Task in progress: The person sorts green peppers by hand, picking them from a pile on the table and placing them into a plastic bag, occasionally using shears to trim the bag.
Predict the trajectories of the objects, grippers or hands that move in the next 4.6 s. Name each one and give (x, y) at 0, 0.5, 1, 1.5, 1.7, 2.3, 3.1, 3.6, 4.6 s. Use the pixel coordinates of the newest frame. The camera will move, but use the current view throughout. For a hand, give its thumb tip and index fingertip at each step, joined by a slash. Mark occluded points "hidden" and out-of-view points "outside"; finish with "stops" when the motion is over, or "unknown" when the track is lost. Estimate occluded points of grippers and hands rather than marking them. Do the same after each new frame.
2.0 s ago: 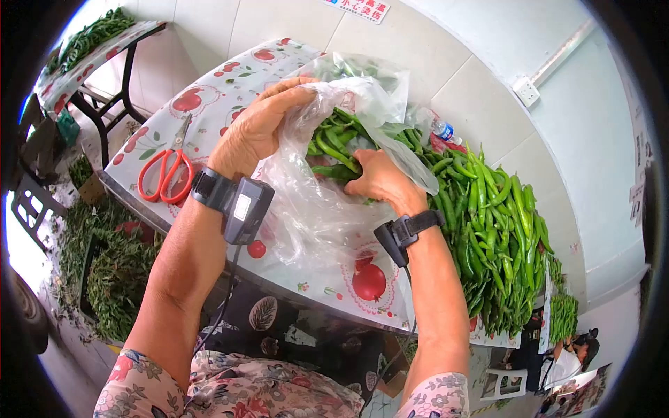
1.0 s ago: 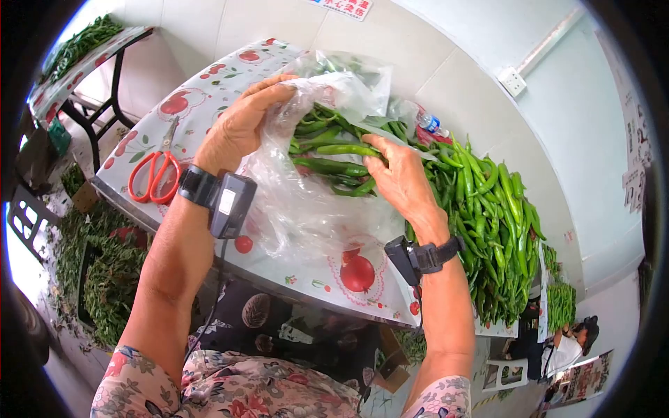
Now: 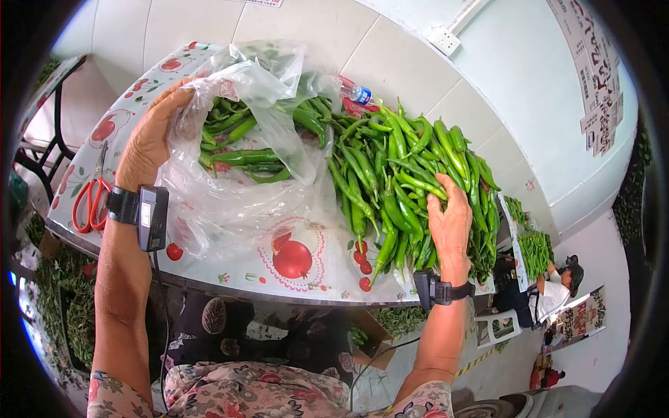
translucent plastic bag: (247, 165) (248, 165) (248, 165) (243, 176) (246, 177) (247, 172) (229, 166) (222, 165) (244, 163)
large dark green pepper: (247, 157) (247, 157) (247, 157) (247, 157) (247, 157) (247, 157) (247, 157) (247, 158) (268, 146)
left hand: (186, 89)/(206, 78) (188, 90)/(206, 77) (186, 88)/(205, 78) (181, 114)/(194, 85) (187, 107)/(199, 84) (182, 93)/(196, 86) (180, 87)/(199, 74) (181, 85)/(197, 73) (183, 90)/(203, 74)
right hand: (434, 197)/(440, 176) (424, 201)/(428, 180) (431, 194)/(430, 182) (391, 199)/(388, 190) (396, 198)/(396, 189) (349, 276)/(346, 266) (261, 184)/(253, 164) (269, 177)/(264, 146) (289, 149)/(289, 132)

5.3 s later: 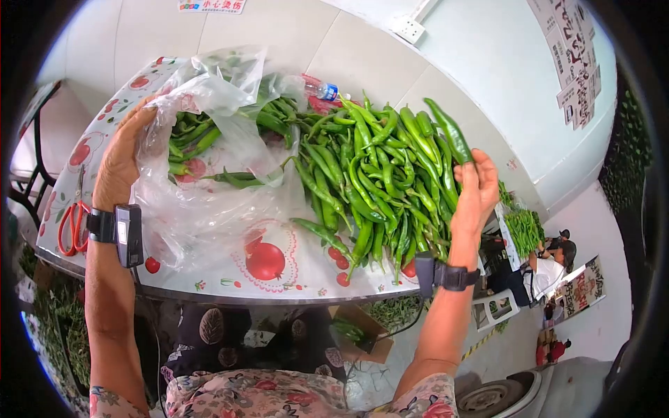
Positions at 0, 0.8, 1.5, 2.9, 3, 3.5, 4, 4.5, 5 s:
translucent plastic bag: (217, 169) (214, 171) (196, 173) (213, 172) (213, 171) (212, 169) (209, 170) (208, 171) (182, 161)
slender dark green pepper: (238, 180) (238, 180) (229, 179) (387, 137) (383, 140) (345, 137) hidden hidden hidden
left hand: (158, 123)/(170, 100) (152, 108)/(169, 95) (149, 106)/(163, 93) (150, 108)/(165, 97) (150, 108)/(166, 97) (150, 107)/(166, 96) (151, 109)/(166, 96) (149, 107)/(165, 94) (115, 109)/(132, 95)
right hand: (466, 166)/(470, 153) (440, 145)/(440, 135) (236, 193)/(223, 164) (383, 145)/(387, 125) (374, 147)/(379, 128) (343, 149)/(346, 127) (339, 148)/(337, 136) (332, 145)/(332, 141) (197, 174)/(193, 161)

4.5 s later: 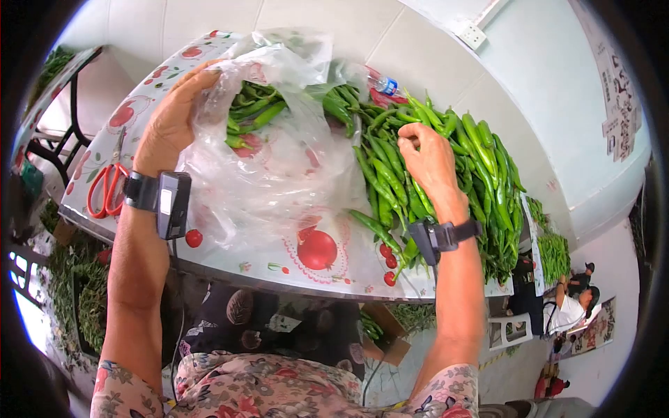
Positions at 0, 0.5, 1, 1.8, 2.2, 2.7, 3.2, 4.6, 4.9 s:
translucent plastic bag: (272, 148) (247, 134) (242, 132) (241, 128) (244, 131) (255, 139) (257, 144) (275, 147) (272, 148)
handful of long green peppers: hidden (219, 83) (219, 83) (228, 79) (240, 95) (294, 119) (324, 150) (509, 196) (488, 133)
left hand: (213, 72)/(231, 62) (172, 69)/(193, 57) (166, 68)/(187, 54) (167, 71)/(193, 50) (169, 67)/(195, 53) (176, 66)/(202, 51) (181, 66)/(210, 54) (182, 82)/(207, 68) (185, 75)/(211, 62)
right hand: (401, 142)/(401, 137) (259, 150)/(255, 135) (241, 142)/(232, 130) (244, 113)/(228, 88) (266, 109)/(255, 86) (335, 127)/(345, 98) (345, 166)/(350, 135) (496, 204)/(503, 197) (481, 146)/(491, 141)

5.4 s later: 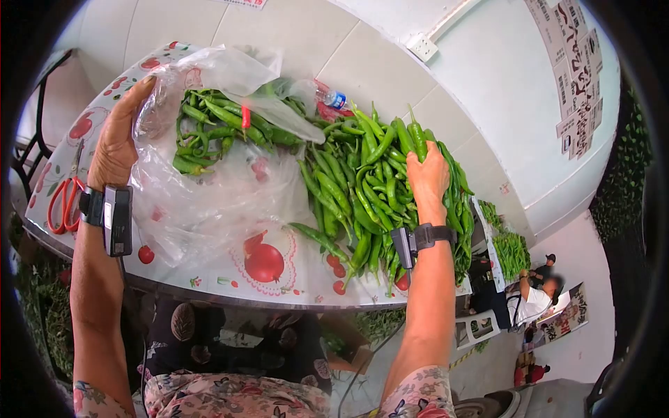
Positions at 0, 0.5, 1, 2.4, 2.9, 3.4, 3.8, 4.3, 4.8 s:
handful of long green peppers: (413, 140) (416, 145) (414, 147) (374, 144) (362, 133) (380, 137) (380, 131) (383, 134) (389, 137)
bunch of small green peppers: (193, 157) (193, 157) (193, 157) (194, 155) (204, 143) (200, 139) (188, 140) (195, 146) (218, 106)
left hand: (138, 87)/(162, 73) (136, 90)/(158, 75) (138, 86)/(165, 72) (179, 171)/(193, 134) (196, 163)/(208, 127) (198, 155)/(202, 125) (175, 152)/(194, 122) (187, 166)/(197, 133) (215, 124)/(224, 90)
right hand: (410, 152)/(426, 144) (414, 156)/(429, 150) (419, 162)/(428, 150) (376, 163)/(382, 141) (368, 149)/(370, 131) (382, 156)/(387, 137) (388, 153)/(392, 136) (388, 154)/(393, 137) (396, 155)/(402, 139)

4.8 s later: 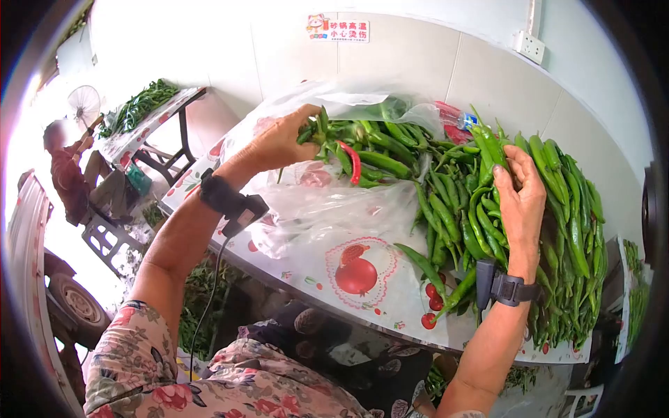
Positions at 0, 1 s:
bunch of small green peppers: (316, 132) (458, 169)
left hand: (313, 146)/(320, 118) (464, 167)/(463, 162)
right hand: (501, 169)/(506, 149) (494, 178)/(500, 161)

